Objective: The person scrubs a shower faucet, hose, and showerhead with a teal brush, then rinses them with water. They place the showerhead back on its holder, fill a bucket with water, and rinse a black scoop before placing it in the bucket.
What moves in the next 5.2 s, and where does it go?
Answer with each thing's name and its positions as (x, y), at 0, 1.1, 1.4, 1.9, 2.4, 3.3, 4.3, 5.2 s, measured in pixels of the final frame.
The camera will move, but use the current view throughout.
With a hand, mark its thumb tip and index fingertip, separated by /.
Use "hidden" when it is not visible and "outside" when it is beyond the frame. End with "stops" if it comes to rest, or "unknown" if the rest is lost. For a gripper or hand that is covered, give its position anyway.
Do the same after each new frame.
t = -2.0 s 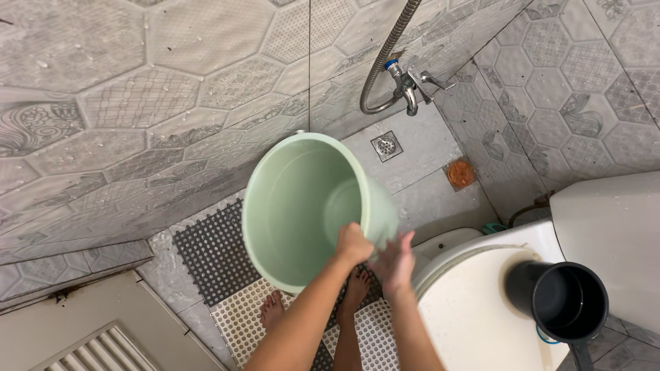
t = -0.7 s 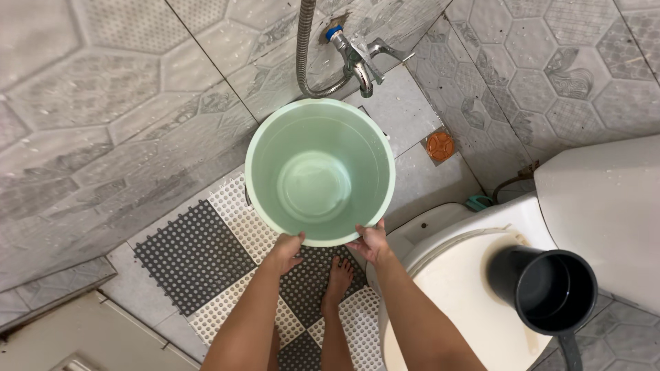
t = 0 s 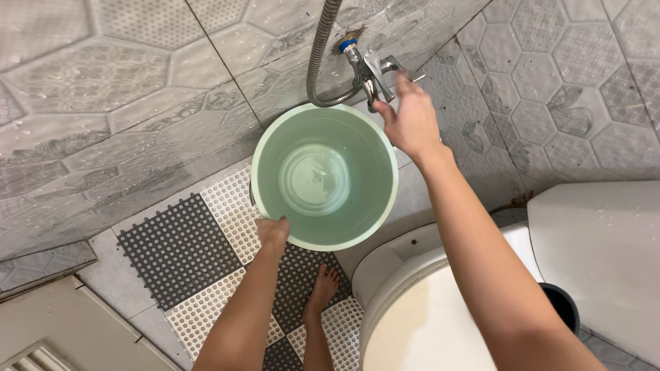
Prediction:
black plastic scoop with handle: (559, 307) (559, 307) (559, 307) (559, 307) (559, 307) (508, 314) (519, 250) (524, 209)
chrome faucet lever: (377, 74) (399, 66) stops
left hand: (285, 218)/(265, 224) (320, 194)/(312, 185) (271, 205)/(246, 203) (266, 220)/(265, 219) (284, 224)/(265, 211) (451, 306)/(438, 279) (486, 240)/(488, 220) (484, 190)/(497, 165)
right hand: (378, 101)/(397, 68) (397, 80)/(388, 35) (390, 163)/(419, 145) (353, 230)/(388, 215) (390, 228)/(394, 228) (474, 318)/(479, 311) (457, 251)/(454, 238) (456, 219)/(445, 220)

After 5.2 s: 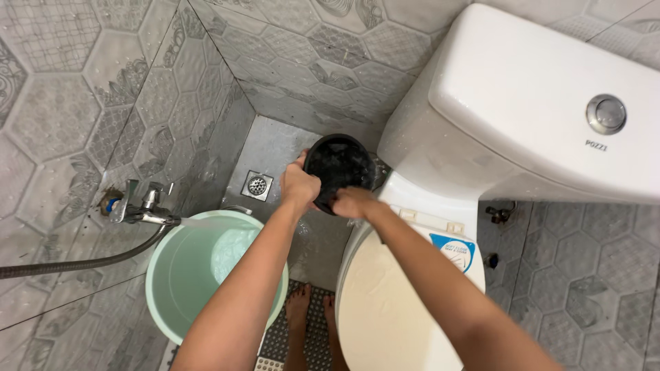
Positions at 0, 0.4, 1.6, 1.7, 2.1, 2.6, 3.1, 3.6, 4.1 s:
black plastic scoop with handle: (339, 173) (343, 172) (343, 168) (341, 172) (343, 178) (355, 193) (315, 166) (355, 123) (350, 156)
left hand: (309, 182)/(306, 149) (313, 169)/(317, 143) (314, 180)/(313, 157) (312, 184)/(311, 159) (314, 181)/(315, 152) (325, 202)/(318, 166) (297, 177)/(304, 139) (327, 157)/(361, 125) (308, 181)/(345, 173)
right hand: (332, 205)/(336, 206) (344, 191)/(343, 181) (318, 195)/(313, 186) (332, 203)/(333, 193) (328, 198)/(332, 184) (372, 135)/(347, 141) (348, 173)/(354, 168) (357, 146)/(348, 141) (371, 149)/(351, 136)

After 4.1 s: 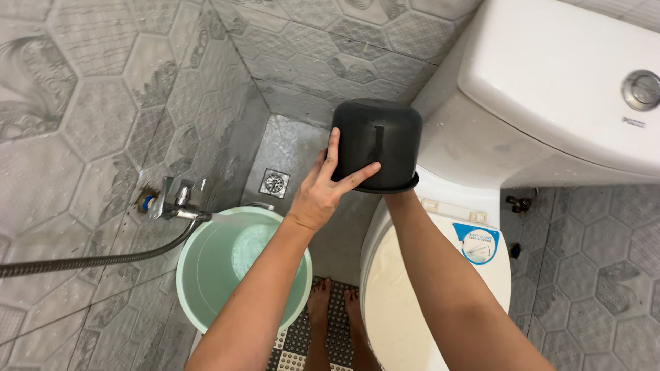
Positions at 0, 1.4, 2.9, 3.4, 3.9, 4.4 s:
black plastic scoop with handle: (376, 145) (277, 259) (261, 264) (261, 264) hidden hidden
left hand: (335, 169)/(376, 161) (268, 278)/(269, 271) (549, 272)/(541, 195) (594, 225)/(572, 207) (646, 220)/(634, 78) (589, 218)/(568, 155)
right hand: (393, 140)/(372, 127) (298, 275)/(295, 270) (550, 260)/(582, 208) (656, 237)/(645, 212) outside outside

